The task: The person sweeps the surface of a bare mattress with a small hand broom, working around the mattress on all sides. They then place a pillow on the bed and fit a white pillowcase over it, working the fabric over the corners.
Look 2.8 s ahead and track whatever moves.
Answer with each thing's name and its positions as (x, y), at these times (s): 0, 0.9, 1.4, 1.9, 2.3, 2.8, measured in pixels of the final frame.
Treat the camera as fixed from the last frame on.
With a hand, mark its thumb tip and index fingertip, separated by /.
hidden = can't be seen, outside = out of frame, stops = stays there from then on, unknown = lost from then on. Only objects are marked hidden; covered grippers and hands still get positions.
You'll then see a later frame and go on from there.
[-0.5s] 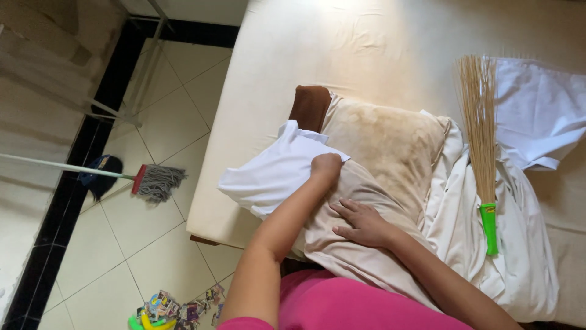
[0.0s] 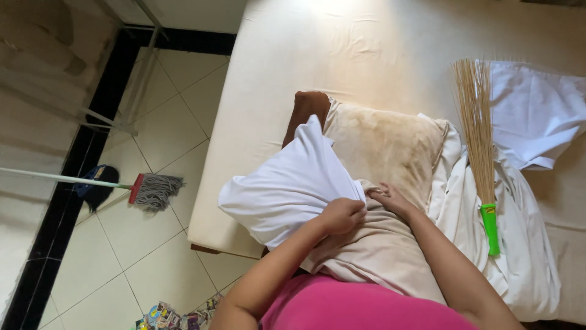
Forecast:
white pillowcase: (288, 186) (336, 133) (305, 147) (310, 173) (274, 195) (278, 212)
soft beige pillow: (366, 243) (411, 217) (382, 208) (401, 239) (363, 236) (374, 264)
left hand: (365, 209)/(358, 213) (367, 184)/(360, 167) (319, 182)/(315, 169) (391, 220)/(385, 219) (323, 197)/(322, 187) (369, 242)/(363, 244)
right hand: (372, 192)/(378, 184) (390, 229)/(401, 222) (382, 227)/(380, 201) (402, 213)/(396, 197) (377, 249)/(367, 226) (356, 238)/(350, 215)

